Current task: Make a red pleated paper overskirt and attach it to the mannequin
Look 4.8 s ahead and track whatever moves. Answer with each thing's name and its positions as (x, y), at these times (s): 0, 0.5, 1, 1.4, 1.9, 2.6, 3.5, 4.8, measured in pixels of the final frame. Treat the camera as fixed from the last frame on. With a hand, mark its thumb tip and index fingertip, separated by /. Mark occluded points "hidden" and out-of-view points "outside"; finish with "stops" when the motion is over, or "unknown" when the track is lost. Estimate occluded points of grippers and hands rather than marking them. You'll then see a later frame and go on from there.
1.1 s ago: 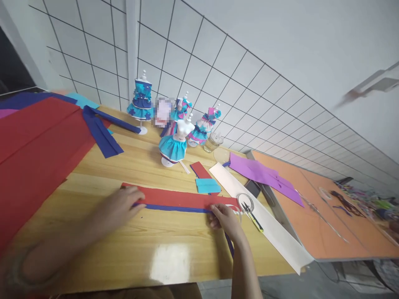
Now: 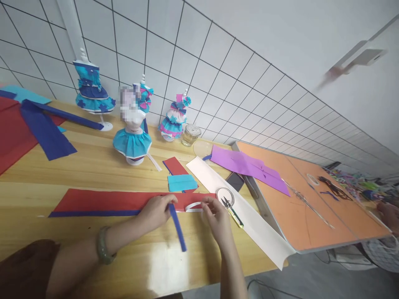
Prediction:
narrow dark blue paper strip: (136, 213) (132, 213) (131, 213) (131, 212) (131, 212) (141, 213) (134, 213) (193, 212)
white tape backing strip: (195, 205) (192, 210) (211, 210) (233, 215) (251, 212) (246, 218) stops
white tape backing strip: (217, 205) (217, 205) (217, 205) (217, 205) (217, 205) (217, 205) (217, 205) (226, 202)
left hand: (171, 207)/(176, 206) (172, 206)/(174, 206) (172, 205)/(174, 205) (173, 205)/(175, 205) (173, 206)/(175, 205) (180, 218)/(192, 206) (190, 207)/(194, 210) (219, 207)/(218, 208)
right hand: (203, 202)/(201, 200) (199, 207)/(193, 207) (225, 209)/(220, 207) (244, 212)/(241, 210) (249, 214)/(250, 207) unknown

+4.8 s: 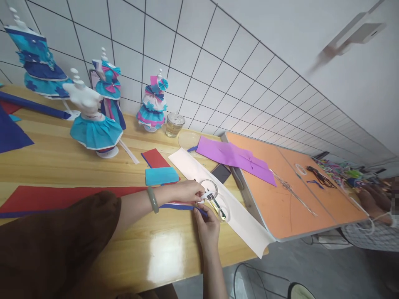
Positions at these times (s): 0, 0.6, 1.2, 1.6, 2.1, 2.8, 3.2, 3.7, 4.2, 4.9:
narrow dark blue paper strip: (171, 207) (168, 206) (186, 204) (104, 211) (105, 212) (106, 211) (110, 209) stops
white tape backing strip: (208, 195) (212, 191) (204, 193) (204, 193) (204, 193) (204, 193) (199, 193) (218, 197) (220, 199) (221, 200)
left hand: (199, 200)/(198, 202) (204, 194)/(209, 197) (182, 201)/(180, 205) (184, 204)/(186, 205) (183, 203)/(186, 205) (183, 203)/(188, 204) (184, 205)/(187, 205) (183, 205)/(188, 205) (185, 206)/(195, 204) (187, 204)/(198, 204)
right hand: (196, 209)/(196, 205) (197, 203)/(194, 200) (196, 202)/(196, 199) (196, 202)/(197, 198) (196, 202)/(197, 198) (197, 201)/(199, 197) (203, 197)/(198, 193) (215, 200)/(211, 193) (222, 203)/(219, 198) (220, 205)/(219, 199)

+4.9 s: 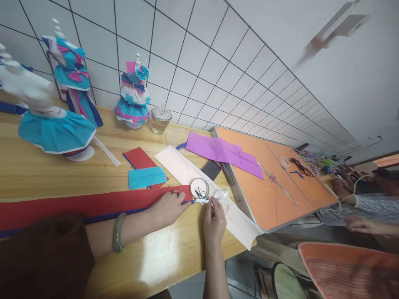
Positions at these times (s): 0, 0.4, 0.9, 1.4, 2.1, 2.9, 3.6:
left hand: (176, 206)/(187, 204) (177, 204)/(191, 202) (179, 202)/(193, 201) (175, 204)/(183, 205) (165, 213)/(172, 214) (154, 222)/(168, 219) (138, 227)/(157, 224)
right hand: (211, 204)/(209, 197) (211, 205)/(209, 197) (204, 210)/(203, 200) (196, 210)/(196, 195) (192, 212)/(189, 199) (186, 216)/(180, 203) (171, 221)/(165, 206)

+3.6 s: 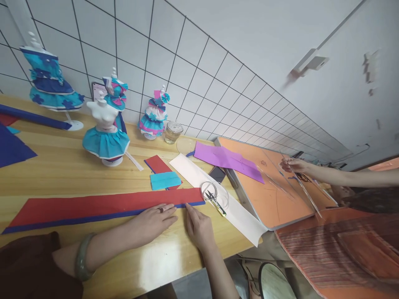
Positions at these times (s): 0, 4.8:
right hand: (190, 216)/(184, 203) outside

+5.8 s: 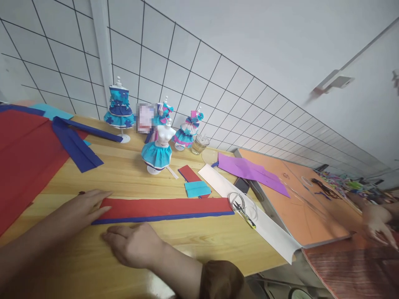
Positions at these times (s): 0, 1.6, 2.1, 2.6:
right hand: (112, 245)/(103, 235) (118, 241)/(106, 233) stops

